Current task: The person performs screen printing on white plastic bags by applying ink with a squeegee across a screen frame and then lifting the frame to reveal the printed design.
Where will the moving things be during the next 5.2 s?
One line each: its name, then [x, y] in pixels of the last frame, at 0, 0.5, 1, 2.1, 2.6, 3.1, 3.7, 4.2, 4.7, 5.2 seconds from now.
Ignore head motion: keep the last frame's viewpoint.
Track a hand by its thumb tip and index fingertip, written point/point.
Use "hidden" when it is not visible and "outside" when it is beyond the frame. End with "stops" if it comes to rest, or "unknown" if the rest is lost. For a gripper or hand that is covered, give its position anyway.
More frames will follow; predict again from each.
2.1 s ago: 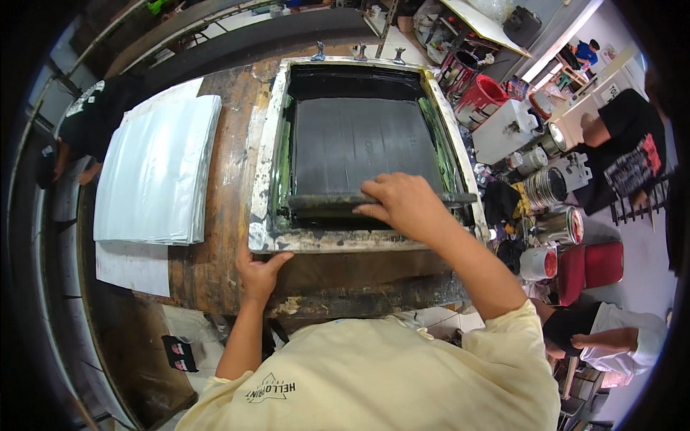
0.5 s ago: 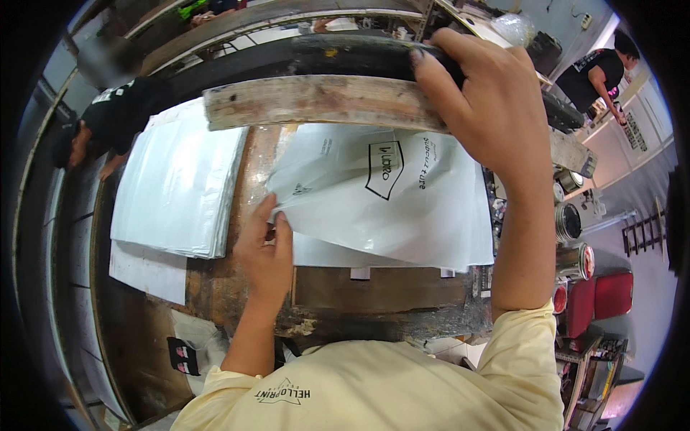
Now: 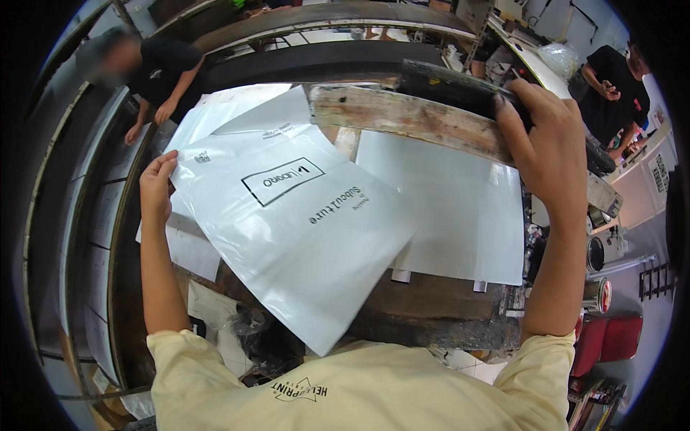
black ink-covered squeegee: [507, 105] [502, 109] [460, 234] [437, 231] [430, 269] [437, 174] [443, 213] [483, 198] [498, 119] [510, 94]
wooden screen printing frame: [464, 127] [464, 127] [446, 188] [433, 191] [433, 191] [433, 191] [432, 191] [447, 168] [440, 139] [457, 124]
white plastic bag: [293, 210] [251, 200] [236, 135] [236, 135] [236, 135] [236, 135] [236, 135] hidden hidden hidden
white plastic bag: [447, 210] [447, 210] [447, 210] [447, 210] [447, 210] [447, 210] [447, 210] [447, 210] [447, 210] [465, 195]
left hand: [174, 161]/[177, 154] [163, 177]/[159, 162] [363, 264]/[342, 222] [356, 282]/[331, 240] [353, 280]/[333, 247] [347, 294]/[326, 250] [350, 281]/[328, 243] [347, 210]/[321, 177] [390, 284]/[356, 245] [395, 211]/[390, 189]
right hand: [498, 105]/[513, 99] [500, 107]/[515, 94] [451, 247]/[450, 225] [421, 240]/[428, 223] [417, 282]/[420, 260] [422, 181]/[427, 166] [428, 219]/[443, 210] [476, 198]/[486, 184] [507, 114]/[518, 126] [508, 79]/[528, 104]

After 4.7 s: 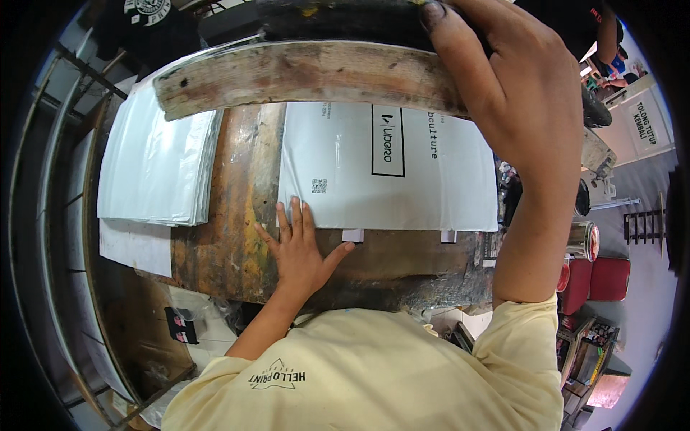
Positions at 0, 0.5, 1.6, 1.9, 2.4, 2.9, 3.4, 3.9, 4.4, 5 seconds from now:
black ink-covered squeegee: [431, 24] outside [436, 6] [448, 10] [402, 146] [390, 81] [389, 216] [386, 193] [385, 75] [388, 65]
wooden screen printing frame: [377, 73] [397, 53] [393, 62] [400, 57] [382, 131] [377, 137] stops
white plastic bag: [388, 162] [409, 134] [189, 174] [176, 168] stops
left hand: [345, 245]/[301, 206] [324, 167]/[314, 142] [104, 185]/[98, 169] [159, 129]/[143, 102] [305, 244]/[268, 203] [305, 258]/[267, 210] [305, 245]/[273, 204] [300, 253]/[277, 221] [299, 264]/[269, 224] [304, 265]/[258, 229]
right hand: [441, 10]/[468, 34] outside/[482, 5] [456, 9]/[477, 9] [448, 7]/outside [400, 157]/[394, 135] [363, 86]/[375, 76] [371, 227]/[377, 203] [369, 206]/[369, 180] [363, 80]/[375, 73] [363, 70]/[379, 63]

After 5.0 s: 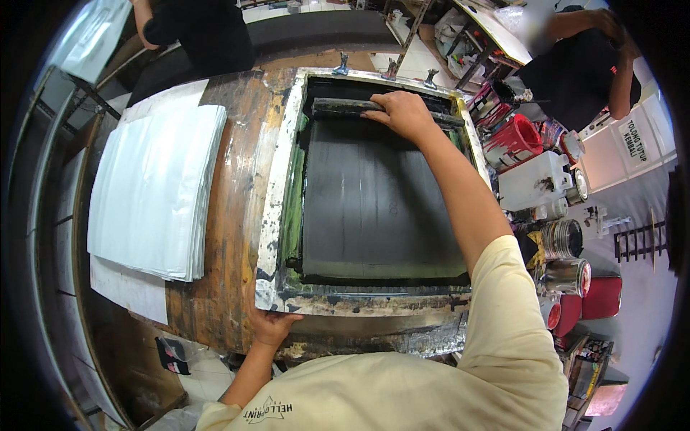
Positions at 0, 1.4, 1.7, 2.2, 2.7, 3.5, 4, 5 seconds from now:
black ink-covered squeegee: [388, 111] [480, 119] [501, 98] [478, 88] [472, 91] [413, 263] [386, 272] [390, 152]
wooden screen printing frame: [377, 189] [406, 123] [405, 104] [399, 104] [401, 111] [388, 182] [381, 196] [376, 197]
white plastic bag: [384, 205] [384, 205] [390, 201] [369, 202] [242, 222] [177, 208] stops
left hand: [302, 318]/[254, 280] [340, 300]/[297, 262] [349, 280]/[310, 246] [256, 240]/[242, 216] [112, 201]/[111, 185] [299, 288]/[269, 241] [304, 306]/[274, 264] [303, 318]/[264, 275]
right hand: [363, 116]/[378, 108] [458, 110]/[494, 111] [478, 69]/[511, 100] [464, 89]/[501, 96] [468, 95]/[500, 92] [391, 269]/[404, 242] [369, 287]/[369, 261] [363, 152]/[377, 141]

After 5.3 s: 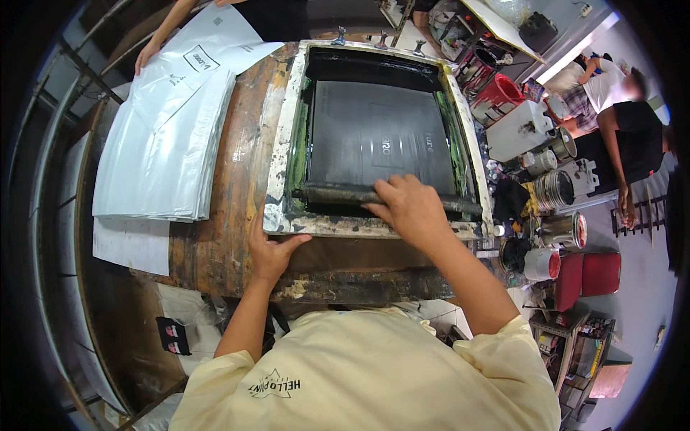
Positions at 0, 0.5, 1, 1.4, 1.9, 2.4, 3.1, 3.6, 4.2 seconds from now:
black ink-covered squeegee: [390, 199] [423, 112] [435, 11] [444, 6] [427, 4] [424, 8] [424, 50] [389, 218] [377, 114]
wooden screen printing frame: [377, 138] [385, 105] [395, 55] [399, 46] [389, 54] [387, 60] [397, 79] [375, 139] [375, 139]
white plastic bag: [319, 207] [319, 207] [319, 207] [396, 147] [339, 144] [218, 140] [180, 143] stops
left hand: [307, 237]/[272, 202] [284, 161]/[233, 128] [347, 246]/[305, 208] [351, 169]/[328, 142] [213, 151]/[204, 131] [118, 154]/[115, 142] [232, 153]/[212, 108] [305, 238]/[279, 204] [308, 256]/[275, 215]
right hand: [369, 203]/[385, 190] [397, 112]/[423, 102] outside/[448, 23] outside/[451, 12] outside/[443, 4] [432, 3]/[451, 6] [422, 52]/[435, 22] [376, 226]/[379, 207] [363, 124]/[370, 112]

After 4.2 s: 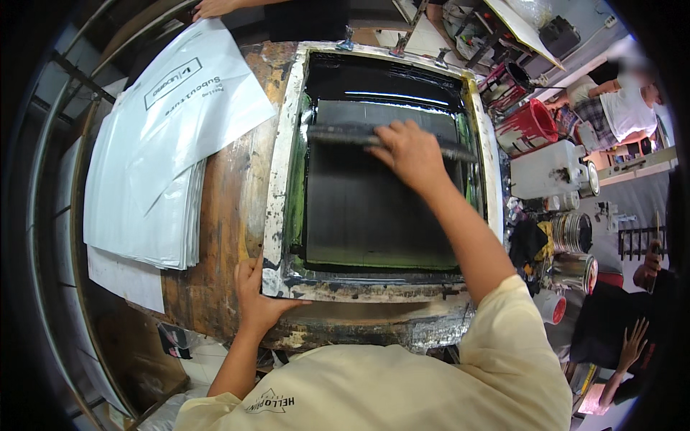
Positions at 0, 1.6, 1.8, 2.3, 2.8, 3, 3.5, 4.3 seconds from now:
black ink-covered squeegee: [390, 140] [445, 229] [489, 152] [533, 86] [537, 59] [532, 57] [506, 53] [412, 257]
wooden screen printing frame: [383, 172] [418, 194] [426, 170] [442, 119] [454, 88] [450, 89] [422, 97] [398, 188]
white plastic bag: [387, 209] [387, 209] [387, 209] [387, 209] [420, 209] [396, 207] [246, 183] [218, 71]
left hand: [308, 300]/[272, 256] [268, 252]/[218, 203] [324, 277]/[266, 224] [345, 291]/[295, 250] [324, 222]/[306, 192] [253, 222]/[240, 192] [112, 170]/[111, 155] [302, 287]/[268, 228]
right hand: [373, 152]/[381, 136] [414, 249]/[444, 231] [474, 148]/[498, 119] [547, 66]/[546, 101] [519, 22]/[527, 63] [506, 29]/[526, 38] [515, 49]/[529, 48] [389, 269]/[404, 240]

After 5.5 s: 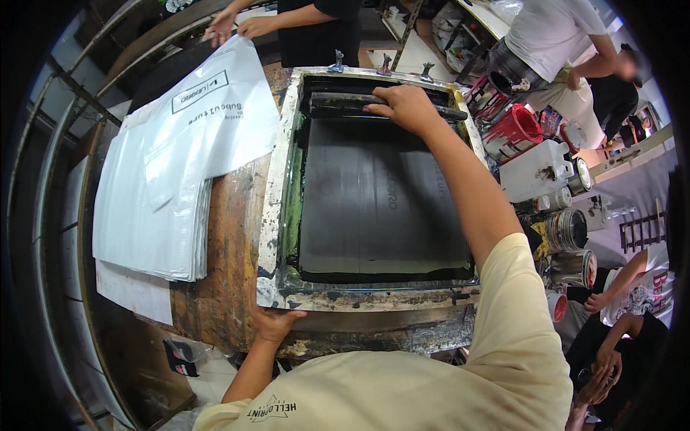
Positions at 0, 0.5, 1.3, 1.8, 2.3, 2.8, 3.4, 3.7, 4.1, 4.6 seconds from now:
black ink-covered squeegee: [388, 106] [389, 160] [442, 173] [476, 59] [479, 62] [438, 40] [449, 50] [430, 143] [387, 282] [383, 162]
wooden screen printing frame: [383, 189] [379, 185] [397, 157] [410, 83] [409, 87] [385, 87] [396, 95] [391, 141] [379, 189] [379, 189]
white plastic bag: [392, 284] [392, 284] [392, 284] [392, 284] [403, 209] [290, 215] [177, 201] stops
left hand: [304, 318]/[260, 272] [304, 307]/[264, 263] [289, 254]/[221, 202] [348, 300]/[302, 261] [315, 235]/[301, 210] [154, 207]/[148, 184] [107, 160]/[93, 146] [253, 263]/[220, 164] [308, 298]/[275, 259] [308, 313]/[274, 272]
right hand: [365, 110]/[380, 101] [368, 165]/[383, 153] [418, 178]/[451, 157] [454, 22]/[490, 71] [453, 24]/[484, 63] [446, 36]/[471, 33] [457, 45]/[487, 48] [429, 167]/[452, 83] [375, 296]/[379, 273] [366, 172]/[373, 155]

